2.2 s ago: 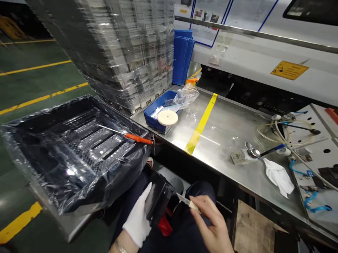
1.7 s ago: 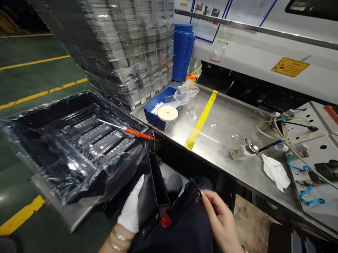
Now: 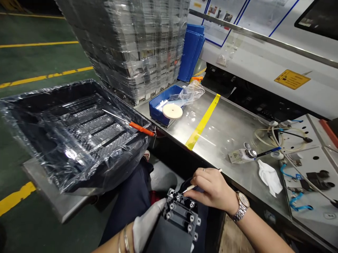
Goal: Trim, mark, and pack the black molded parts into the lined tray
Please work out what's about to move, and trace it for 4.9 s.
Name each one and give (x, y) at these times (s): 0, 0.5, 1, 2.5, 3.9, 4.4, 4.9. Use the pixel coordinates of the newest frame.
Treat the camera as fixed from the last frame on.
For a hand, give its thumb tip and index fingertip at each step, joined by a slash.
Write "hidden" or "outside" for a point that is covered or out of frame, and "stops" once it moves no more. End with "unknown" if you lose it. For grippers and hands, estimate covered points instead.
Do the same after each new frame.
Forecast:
black molded plastic part: hidden (173, 229) (163, 228) (164, 233) hidden hidden (160, 211)
slim metal trimming knife: (192, 187) (189, 186) (180, 213) (183, 216) (174, 199) (177, 196) (184, 194)
right hand: (185, 191)/(193, 190) (181, 189)/(189, 189) (188, 219)/(180, 216) (192, 224)/(183, 220) (182, 208)/(176, 197) (185, 204)/(179, 193) (191, 202)/(184, 192)

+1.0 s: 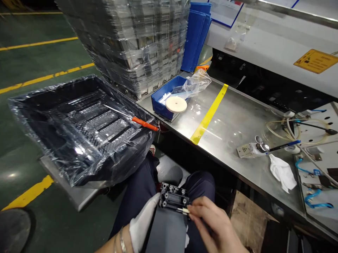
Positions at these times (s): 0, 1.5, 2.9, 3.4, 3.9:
black molded plastic part: (169, 223) (170, 228) hidden hidden (165, 208)
slim metal trimming knife: (186, 211) (190, 214) (180, 197) (182, 194) (190, 192)
left hand: (171, 190)/(179, 207) (168, 189)/(177, 192) unknown
right hand: (195, 217)/(186, 215) (199, 223)/(190, 219) (188, 205)/(181, 195) (191, 202)/(184, 191) (198, 200)/(190, 190)

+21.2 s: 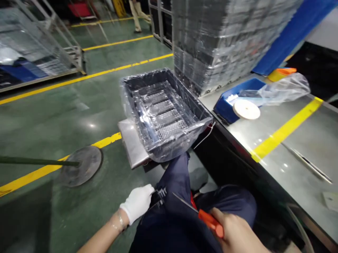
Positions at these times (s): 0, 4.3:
black molded plastic part: (156, 200) (220, 228)
orange-handled file: (201, 214) (219, 129)
left hand: (149, 193)/(154, 192) (207, 201)/(213, 199)
right hand: (217, 231)/(210, 229) outside/(298, 248)

